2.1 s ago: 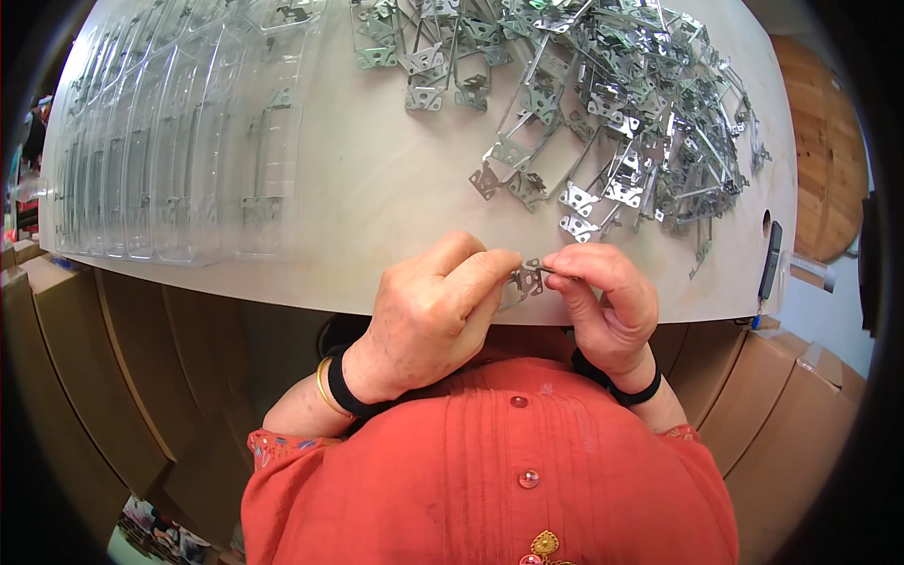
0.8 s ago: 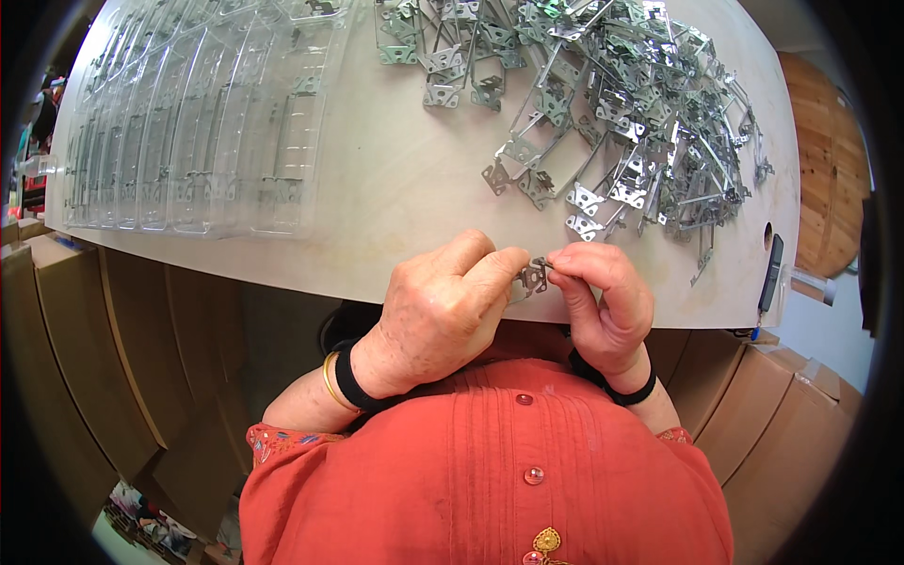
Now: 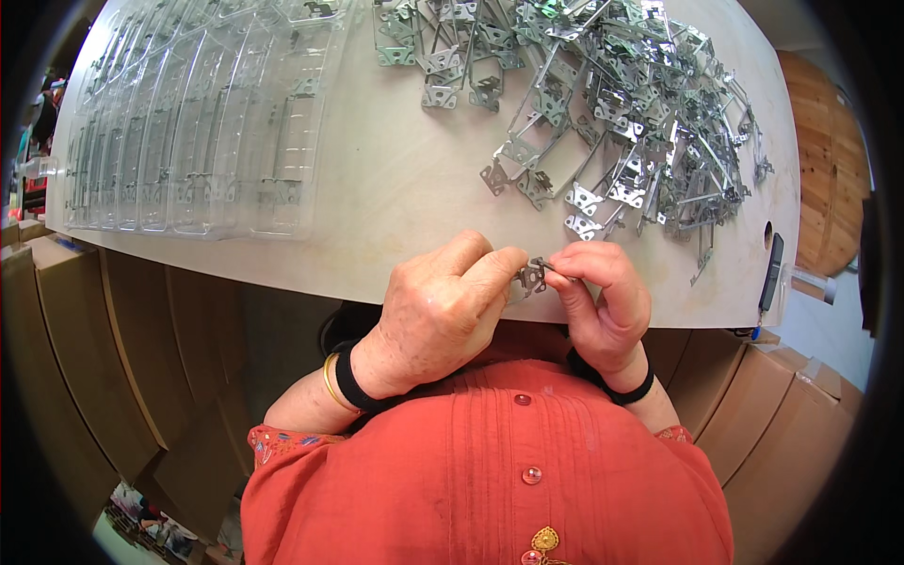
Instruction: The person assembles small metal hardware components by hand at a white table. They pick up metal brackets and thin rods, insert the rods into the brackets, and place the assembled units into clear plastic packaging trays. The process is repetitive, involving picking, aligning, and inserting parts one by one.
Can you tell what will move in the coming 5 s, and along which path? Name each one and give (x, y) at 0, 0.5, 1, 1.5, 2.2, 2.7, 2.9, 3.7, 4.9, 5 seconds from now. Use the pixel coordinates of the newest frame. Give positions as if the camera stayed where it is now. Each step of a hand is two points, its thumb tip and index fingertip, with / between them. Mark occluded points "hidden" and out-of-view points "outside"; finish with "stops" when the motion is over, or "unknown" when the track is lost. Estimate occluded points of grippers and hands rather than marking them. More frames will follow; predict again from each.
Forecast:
metal bracket with two rods: (527, 280) (525, 277) (521, 267) (520, 268) (521, 268) (520, 269) (520, 267) (520, 260) (483, 264) (471, 253)
small thin metal tool: (548, 266) (551, 265) (545, 277) (543, 278) (540, 277) (540, 278) (538, 278) (551, 280) stops
left hand: (499, 274)/(518, 256) (496, 271)/(516, 252) (491, 257)/(508, 245) stops
right hand: (552, 274)/(560, 262) (554, 274)/(569, 265) (551, 284)/(562, 275) (546, 285)/(561, 277) (544, 284)/(555, 276) (545, 284)/(557, 275) (541, 287)/(554, 277) (553, 288)/(567, 280) (560, 290)/(577, 284) (557, 289)/(573, 284)

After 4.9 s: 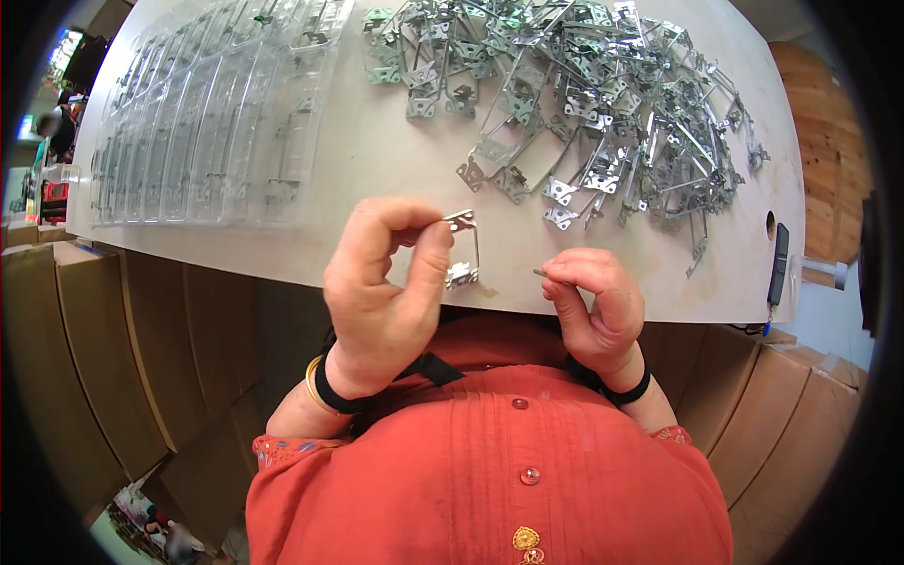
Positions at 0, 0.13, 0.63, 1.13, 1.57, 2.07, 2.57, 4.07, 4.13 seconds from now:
metal bracket with two rods: (459, 250) (448, 241) (445, 256) (457, 268) (457, 248) stops
small thin metal tool: (541, 273) (537, 273) (515, 265) (517, 266) (523, 253) (525, 246) stops
left hand: (436, 230)/(430, 217) (409, 226)/(404, 222) (399, 243)/(388, 220) (411, 253)/(416, 227) (414, 256)/(413, 212) (419, 263)/(418, 218) stops
right hand: (543, 281)/(556, 271) (540, 280)/(552, 271) (521, 272)/(527, 259) (522, 273)/(532, 259) (533, 259)/(540, 247) stops

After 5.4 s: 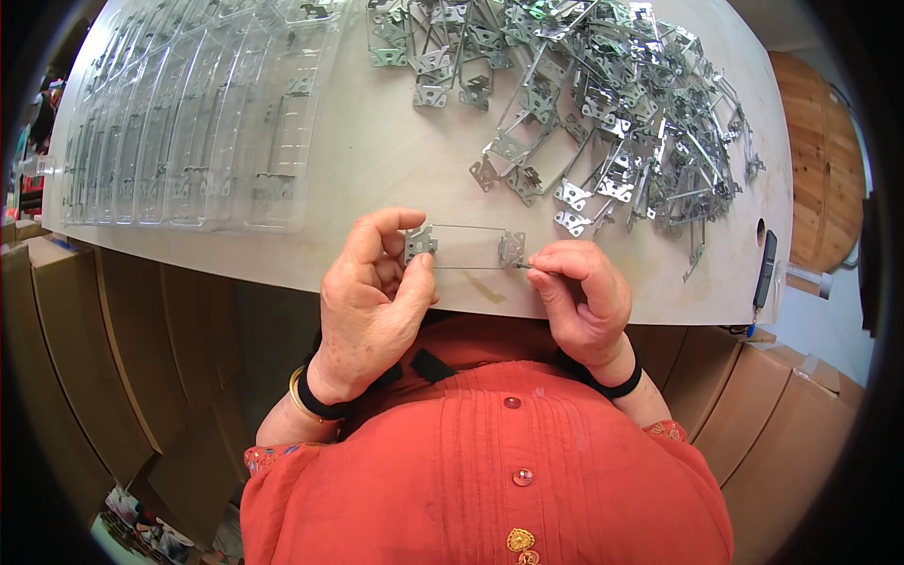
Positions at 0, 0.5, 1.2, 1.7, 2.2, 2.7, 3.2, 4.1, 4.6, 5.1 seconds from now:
metal bracket with two rods: (466, 247) (464, 246) (466, 247) (465, 248) (467, 247) (468, 237) (462, 236) (473, 236) (207, 147) (59, 114)
small thin metal tool: (524, 266) (524, 264) (526, 263) (523, 265) (524, 267) (532, 264) (568, 269) (627, 245) (630, 238) (643, 231)
left hand: (424, 262)/(418, 217) (423, 262)/(416, 217) (423, 264)/(417, 220) (429, 266)/(422, 229) (437, 261)/(428, 229) (439, 259)/(430, 227) (394, 265)/(406, 259) (446, 252)/(434, 251) (257, 211)/(253, 214) (41, 161)/(49, 169)
right hand: (533, 271)/(545, 261) (532, 269)/(542, 259) (531, 270)/(547, 262) (524, 272)/(538, 264) (525, 272)/(536, 262) (537, 265)/(540, 262) (576, 273)/(584, 267) (640, 251)/(641, 248) (643, 239)/(645, 236) (659, 228)/(658, 227)

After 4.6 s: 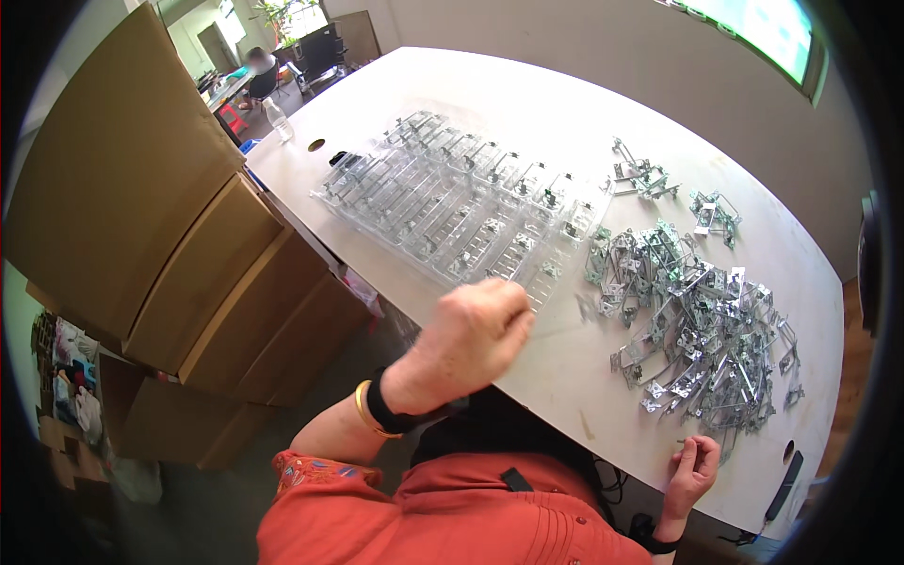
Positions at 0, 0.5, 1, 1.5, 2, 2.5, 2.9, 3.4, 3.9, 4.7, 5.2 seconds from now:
metal bracket with two rods: (476, 252) (376, 134) (427, 119) (439, 125) (397, 137) (397, 140) (401, 135) (407, 129) stops
left hand: (524, 314)/(521, 314) (354, 148)/(353, 160) (415, 128)/(418, 136) (428, 133)/(423, 135) (435, 134)/(429, 136) (437, 135)/(431, 136) (434, 110)/(430, 105) (389, 157)/(394, 147) (409, 169)/(419, 141) (416, 171)/(424, 158) (418, 175)/(421, 161)

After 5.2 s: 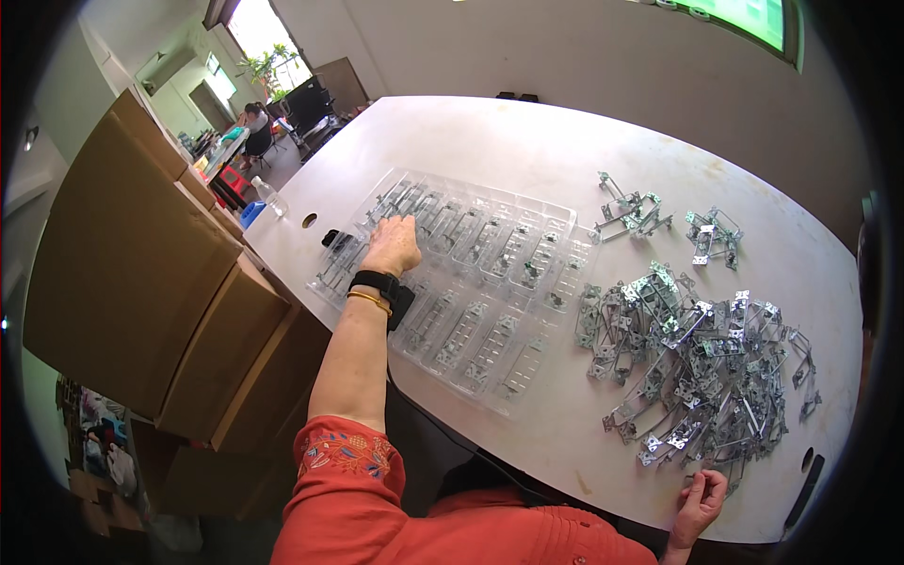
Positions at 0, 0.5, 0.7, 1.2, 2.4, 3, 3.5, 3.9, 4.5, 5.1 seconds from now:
small thin metal tool: (689, 476) (689, 476) (692, 475) (698, 470) (706, 466) (706, 461) (693, 472) (681, 482) (676, 496) (668, 497)
left hand: (406, 247)/(407, 231) (407, 244)/(412, 222) (410, 243)/(415, 219) (502, 339)/(512, 299) (587, 446)/(586, 444) (587, 443)/(585, 441) (582, 447)/(584, 445) (578, 445)/(586, 437) (622, 423)/(631, 386) (677, 448)/(698, 406)
right hand: (701, 475)/(702, 475) (702, 474)/(702, 475) (703, 473)/(703, 473) (712, 468)/(713, 468) (711, 465)/(713, 462) (717, 459)/(715, 460) (709, 469)/(711, 468) (688, 484)/(693, 483) (680, 501)/(685, 498) (671, 501)/(677, 499)

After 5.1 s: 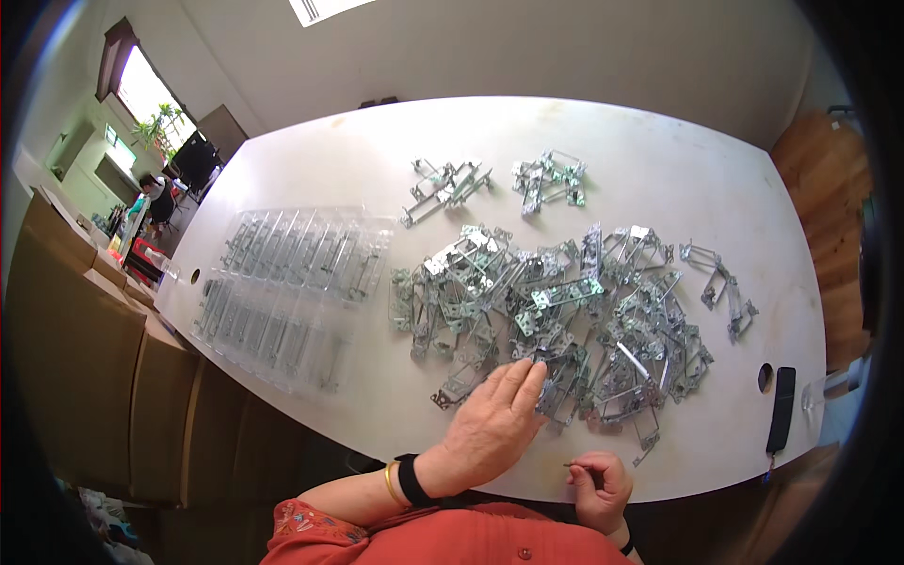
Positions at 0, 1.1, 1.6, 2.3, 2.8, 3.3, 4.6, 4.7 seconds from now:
small thin metal tool: (568, 465) (572, 462) (572, 456) (520, 459) (503, 453) stops
metal bracket with two rods: hidden (550, 388) (463, 421) (451, 433) (454, 432) (460, 448) (450, 440) (452, 446)
left hand: (540, 414)/(543, 367) (530, 406)/(537, 389) (431, 428)/(437, 411) (419, 452)/(420, 418) (429, 454)/(438, 423) (434, 462)/(436, 437) (427, 433)/(427, 427) (431, 438)/(432, 435)
right hand: (573, 468)/(580, 465) (577, 466)/(582, 464) (578, 460)/(584, 457) (525, 467)/(530, 461) (509, 458)/(511, 450) stops

